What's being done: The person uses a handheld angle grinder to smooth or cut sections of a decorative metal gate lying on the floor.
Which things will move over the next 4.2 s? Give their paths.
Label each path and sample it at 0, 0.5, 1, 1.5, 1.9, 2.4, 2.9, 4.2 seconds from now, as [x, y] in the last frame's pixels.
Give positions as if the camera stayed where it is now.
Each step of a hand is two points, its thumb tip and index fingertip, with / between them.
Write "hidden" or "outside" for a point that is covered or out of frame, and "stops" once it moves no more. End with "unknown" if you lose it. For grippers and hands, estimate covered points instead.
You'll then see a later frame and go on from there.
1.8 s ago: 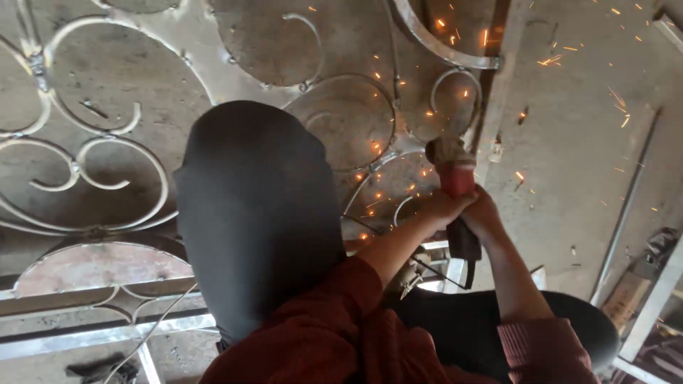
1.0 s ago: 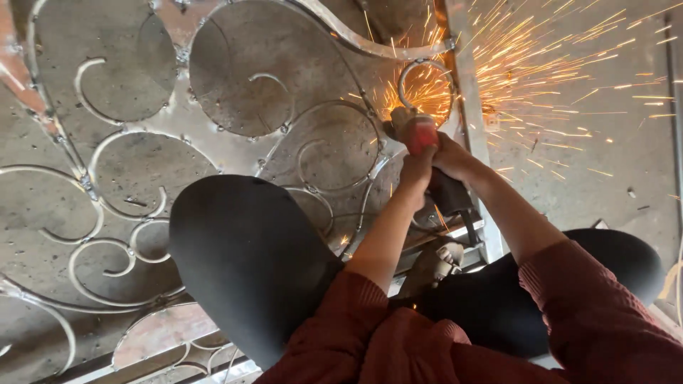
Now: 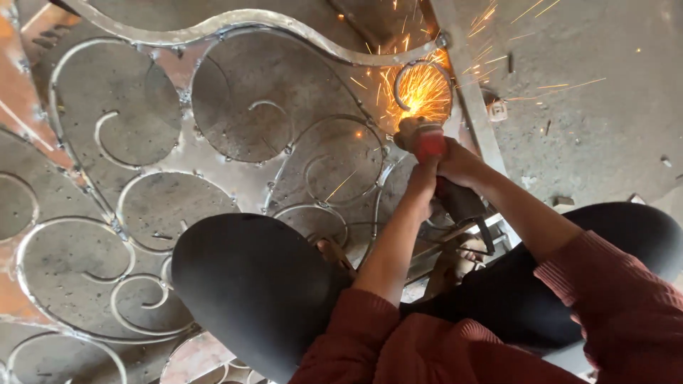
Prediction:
red and black angle grinder: [431, 147] [430, 148] [426, 151] [428, 147] [425, 146] [421, 150] [409, 144] [406, 167]
left hand: [436, 153]/[441, 162] [434, 161]/[437, 168] [434, 160]/[438, 171] [429, 157]/[439, 171] [423, 153]/[434, 166] [421, 159]/[431, 172] [411, 153]/[420, 165] [421, 161]/[432, 168]
right hand: [424, 167]/[417, 147] [423, 168]/[432, 138] [425, 171]/[434, 145] [424, 168]/[429, 144] [419, 167]/[433, 145] [417, 168]/[414, 147] [406, 161]/[418, 132] [419, 187]/[407, 143]

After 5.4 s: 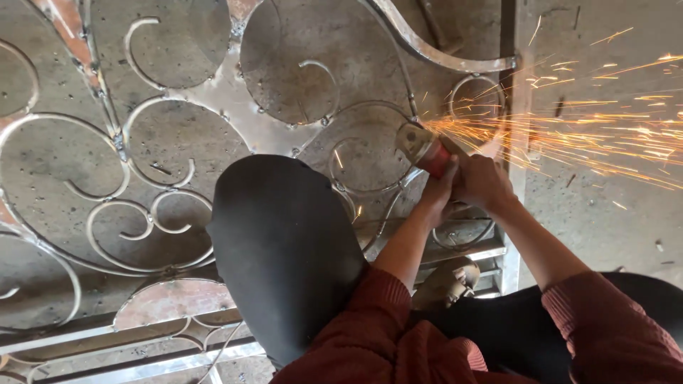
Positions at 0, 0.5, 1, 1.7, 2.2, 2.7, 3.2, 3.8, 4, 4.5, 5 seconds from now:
left hand: [456, 159]/[459, 164] [452, 157]/[457, 162] [454, 159]/[461, 165] [453, 156]/[467, 171] [453, 151]/[463, 163] [465, 167]/[465, 179] [459, 168]/[464, 185] [454, 166]/[463, 184] [456, 166]/[461, 187] [446, 169]/[454, 186] [446, 173]/[460, 189]
right hand: [447, 187]/[450, 155] [444, 180]/[444, 133] [449, 187]/[445, 135] [448, 181]/[445, 135] [447, 179]/[446, 131] [452, 193]/[456, 145] [446, 193]/[452, 149] [448, 184]/[449, 149] [455, 176]/[460, 146] [450, 173]/[451, 144] [449, 193]/[454, 148]

